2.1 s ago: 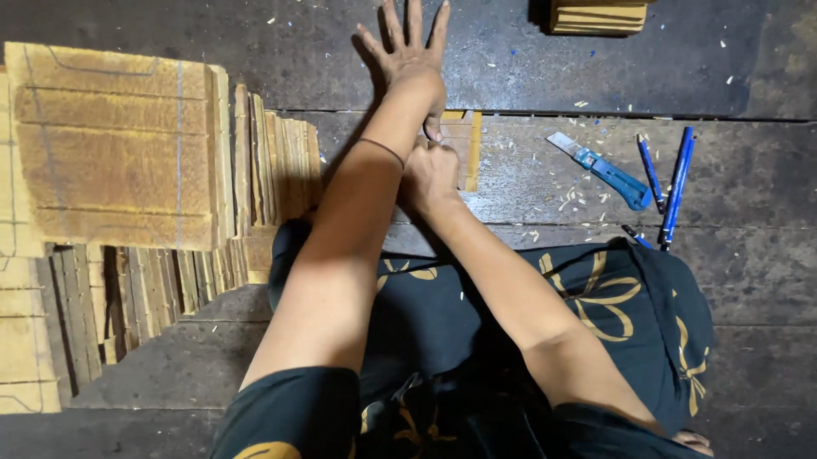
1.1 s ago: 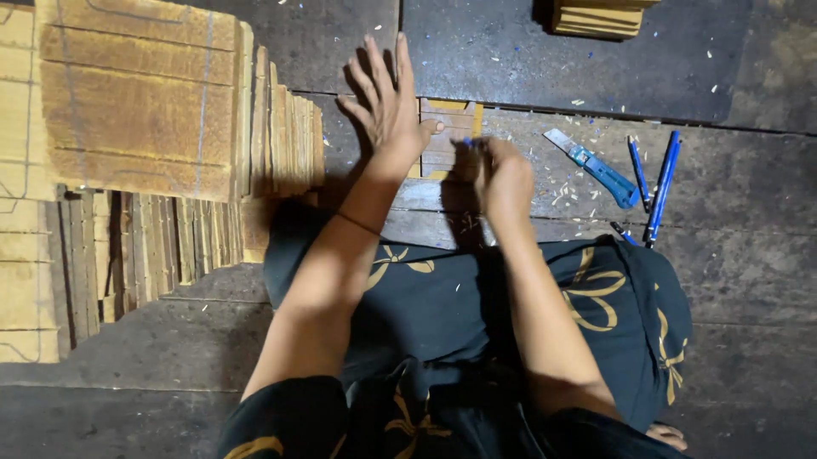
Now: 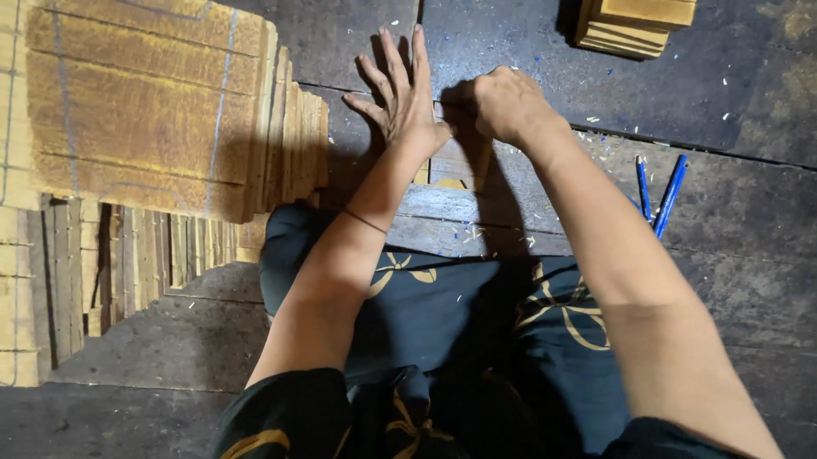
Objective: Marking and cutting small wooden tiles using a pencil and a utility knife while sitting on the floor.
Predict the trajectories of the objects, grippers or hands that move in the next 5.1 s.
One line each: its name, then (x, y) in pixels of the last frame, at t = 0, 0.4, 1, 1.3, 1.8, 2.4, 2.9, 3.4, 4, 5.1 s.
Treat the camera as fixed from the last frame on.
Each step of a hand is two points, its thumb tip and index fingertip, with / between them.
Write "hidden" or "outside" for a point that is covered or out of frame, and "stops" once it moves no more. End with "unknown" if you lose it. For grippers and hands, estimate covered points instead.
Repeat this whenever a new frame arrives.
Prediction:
brown notched tracing template: (457, 147) (460, 147) (454, 140) (452, 139) (452, 141) (454, 140) (493, 158) (544, 205) stops
short blue pencil: hidden hidden (450, 195) (443, 188) (448, 191) (483, 209) (549, 181) (602, 256) (562, 320) (526, 262)
yellow grooved wooden tile: (456, 148) (456, 148) (456, 148) (456, 148) (456, 148) (456, 148) (459, 147) (449, 178) (256, 321) (280, 226)
left hand: (440, 134)/(413, 31) (429, 140)/(420, 37) (431, 169)/(451, 138) (448, 165)/(451, 132) (446, 165)/(455, 129) (448, 166)/(454, 130) (437, 156)/(436, 124) (483, 223)/(447, 154) (299, 374)/(259, 355) (291, 246)/(296, 243)
right hand: (495, 113)/(489, 106) (479, 132)/(489, 120) (456, 214)/(457, 190) (444, 214)/(447, 184) (452, 208)/(452, 191) (483, 217)/(486, 221) (478, 204)/(531, 174) (534, 271)/(587, 246) (495, 339)/(550, 307) (483, 286)/(515, 252)

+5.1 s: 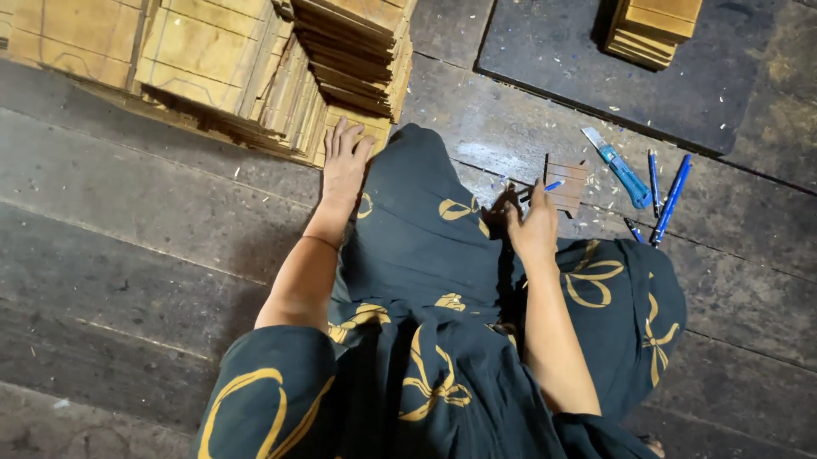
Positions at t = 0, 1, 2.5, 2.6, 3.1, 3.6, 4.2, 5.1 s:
brown notched tracing template: (566, 186) (566, 186) (566, 186) (566, 186) (512, 126) (506, 114) stops
short blue pencil: (550, 187) (717, 20) (593, 151) (605, 171) (558, 116) (543, 122) (543, 115) (547, 115)
orange-brown grooved wooden tile: (664, 8) outside (509, 101) (508, 101) (507, 103) (508, 106) stops
left hand: (366, 145)/(372, 140) (488, 90)/(484, 76) (485, 135)/(488, 80) (485, 135)/(490, 75) (487, 103)/(483, 76) (491, 118)/(492, 85) (491, 120)/(492, 80) (501, 127)/(513, 91)
right hand: (512, 207)/(542, 181) (613, 22)/(716, 7) (531, 164)/(587, 138) (533, 183)/(597, 165) (493, 130)/(550, 107) (509, 139)/(535, 115) (515, 126)/(535, 110) (556, 121)/(552, 118)

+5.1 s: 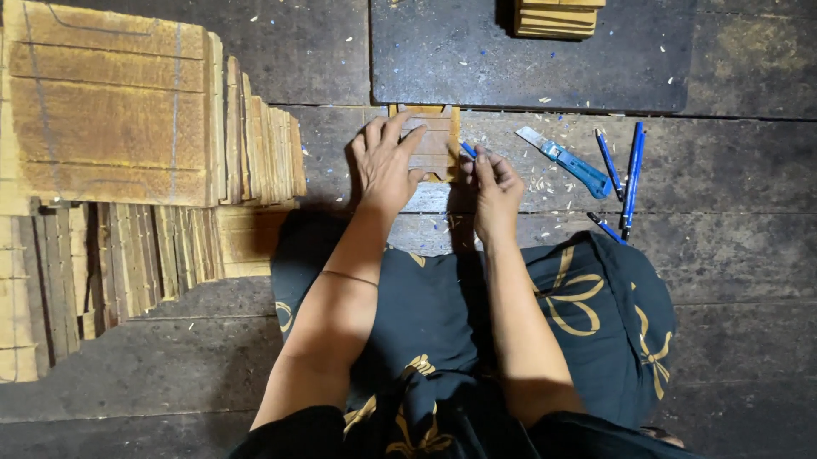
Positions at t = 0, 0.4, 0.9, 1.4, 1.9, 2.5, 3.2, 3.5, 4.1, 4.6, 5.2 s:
short blue pencil: (470, 152) (459, 115) (466, 123) (474, 131) (472, 140) (470, 151) hidden hidden hidden hidden hidden
left hand: (422, 176)/(423, 132) (421, 177)/(423, 132) (421, 174)/(423, 131) (421, 173)/(423, 131) (421, 173)/(423, 130) (424, 173)/(425, 129) (424, 175)/(424, 132) (406, 129)/(411, 124) (408, 115)/(426, 9) (421, 124)/(421, 11) (388, 82)/(423, 8)
right hand: (481, 157)/(476, 152) (466, 126)/(461, 115) (469, 208)/(460, 202) (478, 138)/(476, 127) (470, 131)/(458, 114) (478, 162)/(467, 150) (462, 229)/(453, 219) (443, 207)/(432, 184) (390, 167)/(395, 162) (400, 178)/(399, 180) (388, 148)/(389, 151)

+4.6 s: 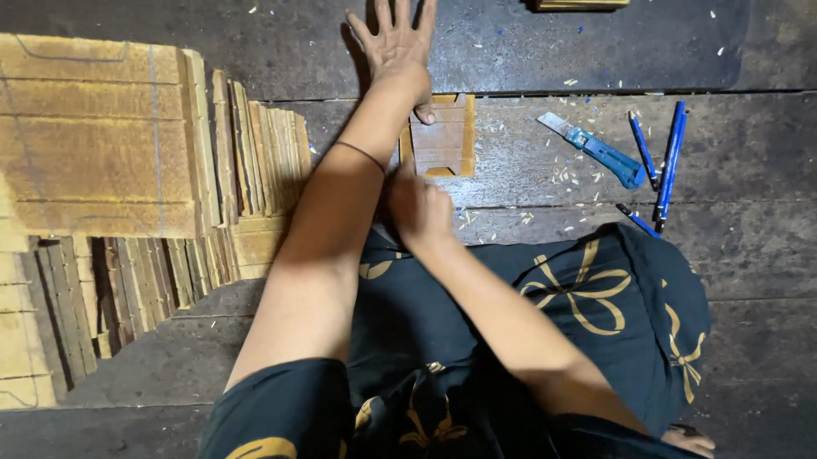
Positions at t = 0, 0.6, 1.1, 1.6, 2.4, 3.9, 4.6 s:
short blue pencil: hidden hidden (451, 164) (420, 99) hidden (432, 181) (433, 179)
left hand: (429, 119)/outside (393, 75)/outside (382, 121)/(380, 16) (423, 119)/(355, 39) (417, 119)/(363, 33) (397, 151)/(422, 121) (397, 156)/(426, 118)
right hand: (409, 177)/(408, 179) (397, 143)/(399, 146) (464, 184)/(455, 163) (429, 102)/(426, 98) (461, 91)/(462, 94) (442, 201)/(440, 180) (443, 198)/(438, 183)

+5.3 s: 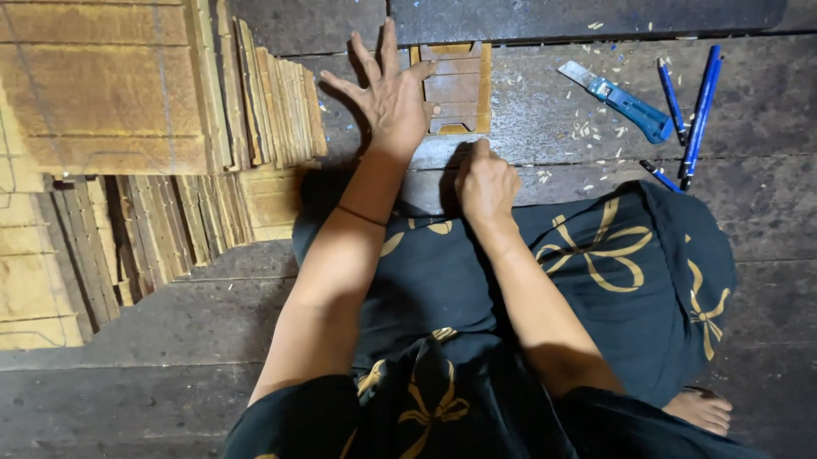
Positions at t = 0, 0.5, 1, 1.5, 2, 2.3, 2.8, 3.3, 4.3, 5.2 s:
brown notched tracing template: (451, 89) (465, 92) (546, 109) (549, 102) stops
short blue pencil: (481, 104) (507, 80) (522, 104) (533, 157) (515, 180) (521, 193) (482, 191) (482, 188) (495, 176) (493, 175)
orange-brown grooved wooden tile: (451, 89) (448, 93) (450, 96) (347, 208) (292, 234) (298, 226) (278, 240) (275, 209) (281, 276) (224, 277)
short stack of marked wooden tiles: (280, 205) (280, 205) (280, 205) (280, 205) (280, 205) (280, 205) (280, 205) (277, 211) (283, 279) (227, 275)
left hand: (417, 113)/(438, 70) (409, 108)/(405, 67) (439, 116)/(420, 79) (321, 248)/(282, 219) (268, 264)/(242, 266) (273, 253)/(253, 257) (281, 256)/(255, 278) (275, 225)/(247, 246) (270, 289)/(270, 291) (218, 285)/(207, 300)
right hand: (477, 171)/(482, 152) (441, 132)/(494, 83) (471, 136)/(506, 103) (511, 156)/(521, 134) (498, 183)/(504, 166) (505, 194)/(511, 180) (473, 194)/(477, 178) (476, 193)/(478, 174) (491, 177)/(495, 161) (482, 178)/(490, 160)

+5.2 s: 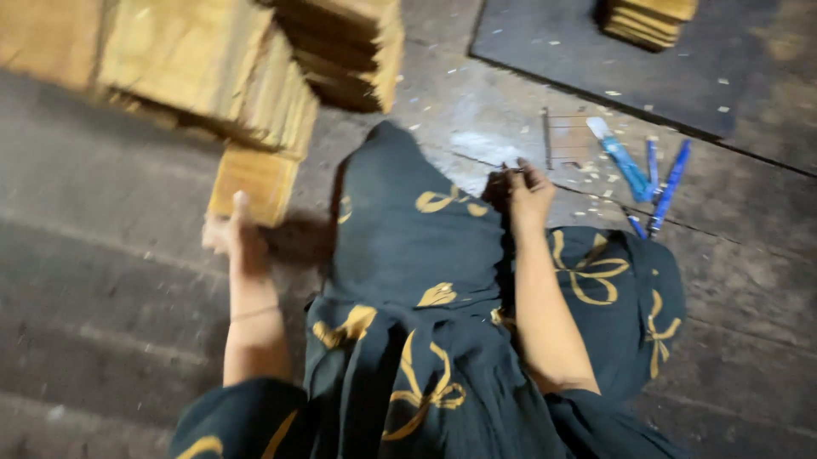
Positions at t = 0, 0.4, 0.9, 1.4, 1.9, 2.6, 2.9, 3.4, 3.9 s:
brown notched tracing template: (569, 139) (569, 139) (569, 139) (569, 139) (569, 139) (567, 134) (558, 127) (496, 106) (499, 95)
short blue pencil: (516, 171) (613, 133) hidden hidden hidden hidden hidden (509, 127) (511, 121)
amber grooved wooden tile: outside outside outside (519, 83) (493, 97) (500, 88) stops
left hand: (245, 190)/(225, 204) (461, 135)/(432, 101) (479, 51)/(468, 34) (469, 49)/(457, 41) (473, 54)/(460, 44) (475, 58)/(465, 43) (478, 61)/(469, 47) (475, 97)/(474, 81) (483, 96)/(479, 73)
right hand: (507, 169)/(516, 160) (605, 134)/(599, 138) outside (488, 124)/(549, 100) (469, 134)/(512, 114) (545, 150)/(583, 142) (538, 137)/(579, 138) (493, 125)/(515, 116) (500, 121)/(514, 112)

